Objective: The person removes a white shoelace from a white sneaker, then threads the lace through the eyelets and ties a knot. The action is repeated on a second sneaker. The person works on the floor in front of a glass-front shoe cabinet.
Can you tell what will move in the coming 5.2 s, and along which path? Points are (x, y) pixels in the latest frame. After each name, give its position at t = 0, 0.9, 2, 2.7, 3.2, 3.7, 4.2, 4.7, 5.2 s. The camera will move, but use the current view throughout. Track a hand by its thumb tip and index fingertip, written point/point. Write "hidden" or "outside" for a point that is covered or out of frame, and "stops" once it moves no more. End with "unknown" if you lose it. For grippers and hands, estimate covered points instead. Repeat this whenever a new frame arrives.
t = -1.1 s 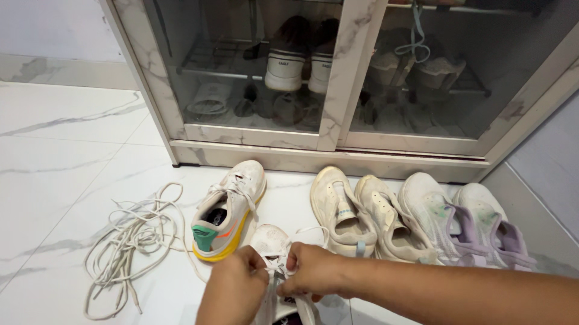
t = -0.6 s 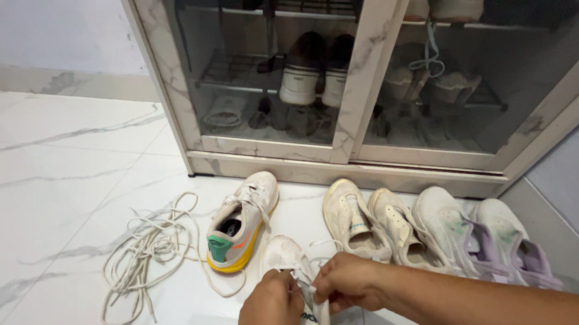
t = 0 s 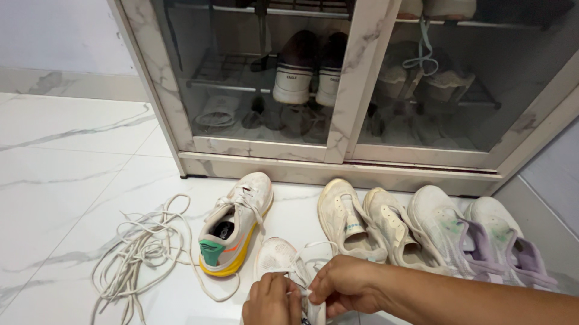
flat white shoelace: (306, 283) (310, 282) (333, 276) (324, 258) (357, 228) (354, 221) (311, 275) (315, 265) (297, 196)
white sneaker with black tongue logo: (286, 287) (290, 289) (303, 294) (304, 295) (304, 296) (305, 291) (296, 280) (297, 277) (308, 281)
left hand: (297, 295)/(293, 286) (306, 301)/(301, 288) (318, 288)/(314, 273) (328, 296)/(312, 270) (321, 296)/(305, 271) (315, 297)/(310, 274) (301, 301)/(287, 288) (294, 298)/(283, 280) (291, 242)/(296, 235)
right hand: (315, 296)/(311, 291) (316, 290)/(312, 292) (316, 224)/(321, 236) (327, 232)/(330, 238) (362, 210)/(368, 219) (353, 197)/(368, 204) (319, 276)/(296, 247) (329, 256)/(327, 253) (306, 168)/(295, 169)

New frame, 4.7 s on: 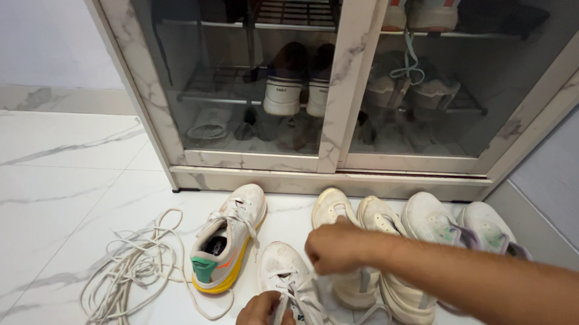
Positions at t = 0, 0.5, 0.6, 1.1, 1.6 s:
flat white shoelace: (308, 278) (286, 210) (282, 198) (287, 159) (289, 262)
left hand: (289, 312)/(277, 294) (282, 255)/(287, 248) (264, 258)/(272, 255) (243, 259)/(244, 250) (274, 255)/(277, 254)
right hand: (320, 268)/(319, 265) (291, 182)/(281, 184) (298, 153)/(289, 154) (341, 73)/(325, 70) (291, 245)/(288, 246)

